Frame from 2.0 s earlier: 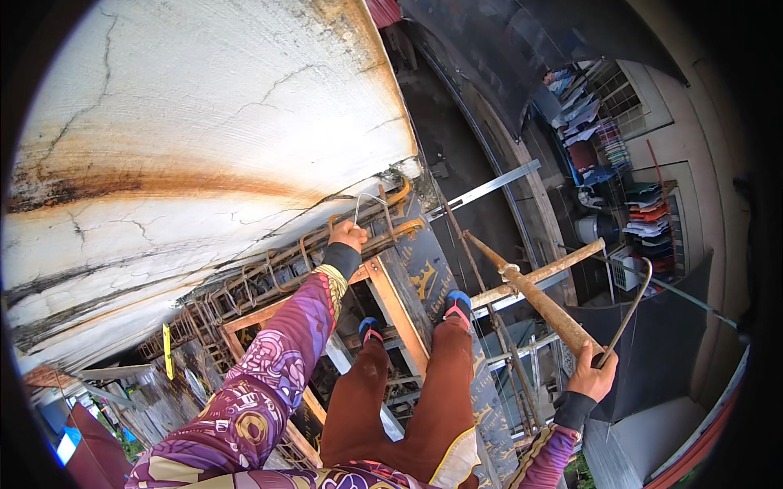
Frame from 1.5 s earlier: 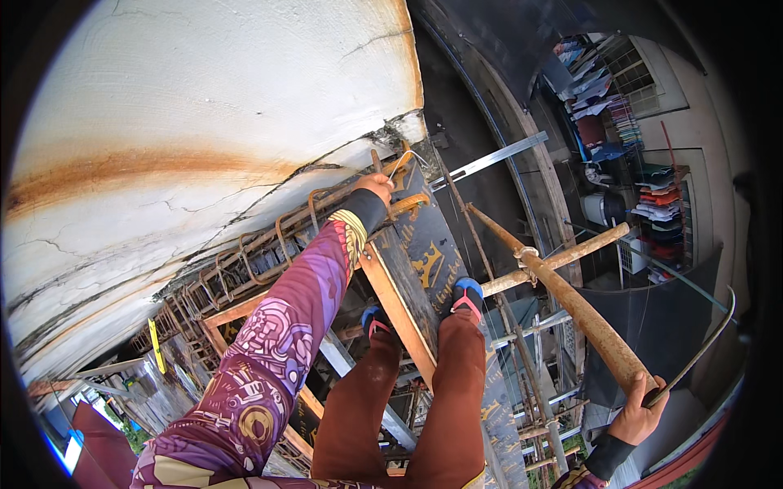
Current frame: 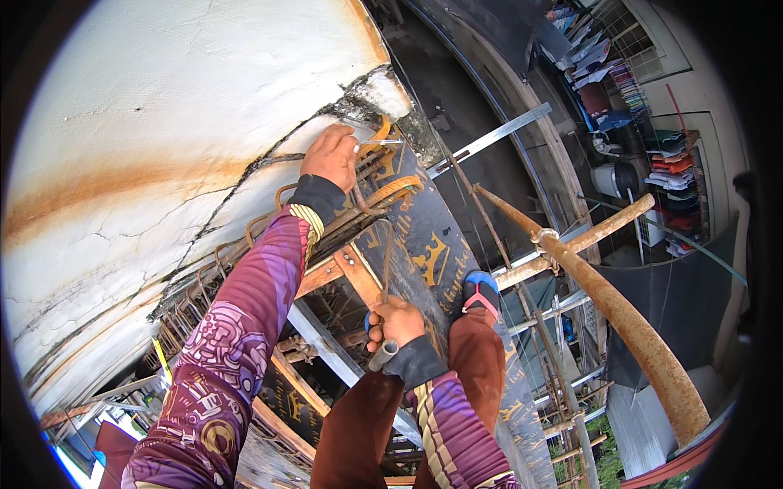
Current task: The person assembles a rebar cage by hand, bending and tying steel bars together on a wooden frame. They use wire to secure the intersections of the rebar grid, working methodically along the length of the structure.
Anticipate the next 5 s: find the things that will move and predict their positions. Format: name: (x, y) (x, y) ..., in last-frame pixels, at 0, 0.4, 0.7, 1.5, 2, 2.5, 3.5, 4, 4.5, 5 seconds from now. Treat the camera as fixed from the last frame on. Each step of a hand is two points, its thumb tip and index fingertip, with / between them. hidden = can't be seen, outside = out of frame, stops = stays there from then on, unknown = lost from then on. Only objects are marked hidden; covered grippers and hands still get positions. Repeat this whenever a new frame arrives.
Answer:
steel rebar tying hook with pipe handle: (387, 279) (385, 260) (383, 255) (380, 258) (362, 252) (379, 248) (376, 252) (392, 245) (379, 253) (388, 244)
thin tie wire: (373, 142) (377, 135) (372, 138) (354, 143) stops
left hand: (352, 146)/(352, 140) (350, 143)/(350, 139) (346, 146)/(347, 141) (339, 145)/(341, 140) stops
right hand: (376, 300)/(373, 306) (396, 288)/(397, 284) (391, 279)/(394, 277) (379, 284)/(389, 284) (372, 285)/(375, 278) (383, 273)/(382, 267) (391, 272)/(391, 268) (394, 267)/(394, 257) (390, 273)/(391, 266) (392, 269)/(392, 260)

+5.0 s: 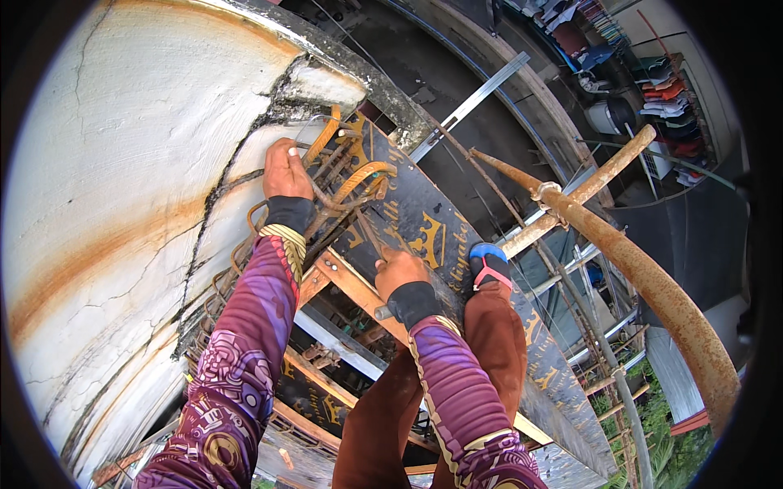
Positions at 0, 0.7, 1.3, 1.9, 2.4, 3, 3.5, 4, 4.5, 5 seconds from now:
steel rebar tying hook with pipe handle: (373, 238) (364, 304) (395, 249) (401, 234) (414, 219) (428, 242) (443, 273) (447, 270) (459, 275) (453, 270)
thin tie wire: (305, 144) (307, 146) (305, 146) (305, 143) (288, 194) (344, 230) (360, 224) (360, 221) (357, 236) (354, 221)
left hand: (291, 149)/(294, 144) (291, 151)/(291, 143) (288, 150)/(290, 143) (291, 150)/(292, 143) (300, 229)/(307, 230) (363, 251)/(371, 252) (388, 247)/(399, 242) (385, 246)/(398, 233) (379, 249)/(390, 237) (368, 226)/(372, 226)
right hand: (383, 263)/(382, 253) (376, 340)/(387, 324) (379, 277)/(392, 269) (380, 264)/(399, 254) (398, 267)/(409, 251) (421, 306)/(433, 280) (448, 348)/(452, 315) (457, 346)/(460, 315) (454, 324)/(456, 306) (448, 325)/(452, 306)

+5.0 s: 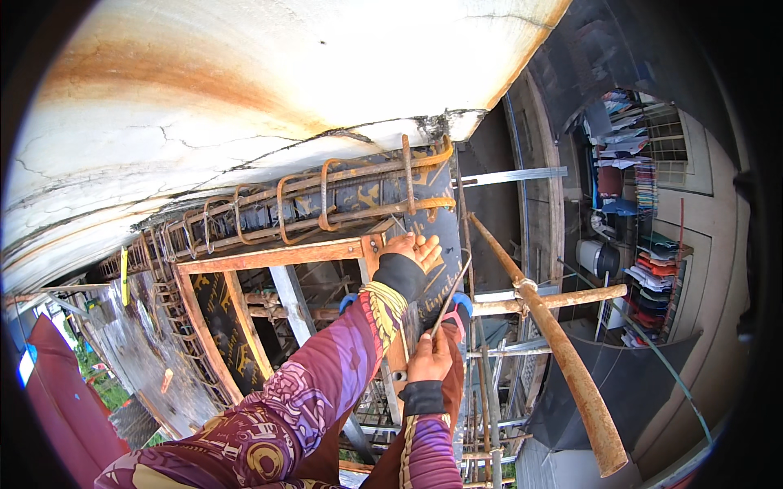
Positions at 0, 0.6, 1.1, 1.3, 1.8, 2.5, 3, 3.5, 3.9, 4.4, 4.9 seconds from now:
steel rebar tying hook with pipe handle: (448, 301) (464, 271) (465, 257) (471, 253) (464, 257) (449, 274) (448, 269) (467, 280) (464, 298) (447, 298) (425, 285)
thin tie wire: (401, 224) (408, 217) (408, 210) (409, 211) (411, 214) (414, 214) (414, 210) (421, 210) (419, 209) (422, 212) hidden
left hand: (408, 234)/(413, 236) (409, 241)/(410, 250) (406, 231)/(407, 232) (404, 230)/(406, 231) (411, 238)/(408, 235) (404, 229)/(406, 232) (413, 213)/(421, 220) (432, 203)/(436, 214) (430, 204)/(433, 220) (432, 208)/(437, 217) (422, 217)/(428, 227)
right hand: (425, 337)/(430, 325) (457, 321)/(460, 304) (467, 303)/(471, 287) (471, 299)/(477, 284) (467, 300)/(468, 285) (455, 315)/(449, 304) (464, 301)/(466, 301) (500, 336)/(500, 310) (494, 330)/(502, 316) (454, 379)/(465, 331) (434, 365)/(450, 326)

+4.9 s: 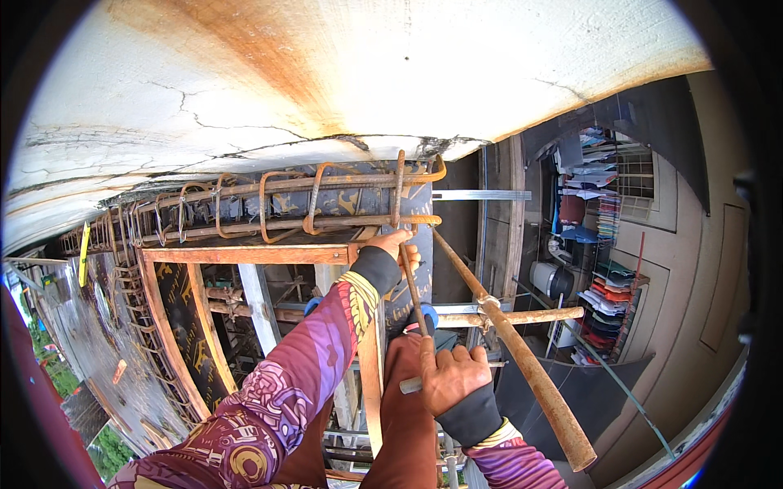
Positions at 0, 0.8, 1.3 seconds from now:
left hand: (408, 230)/(411, 240) (402, 230)/(395, 237) (400, 241)/(395, 241)
right hand: (419, 372)/(437, 337) (400, 375)/(440, 350) (394, 376)/(427, 367)

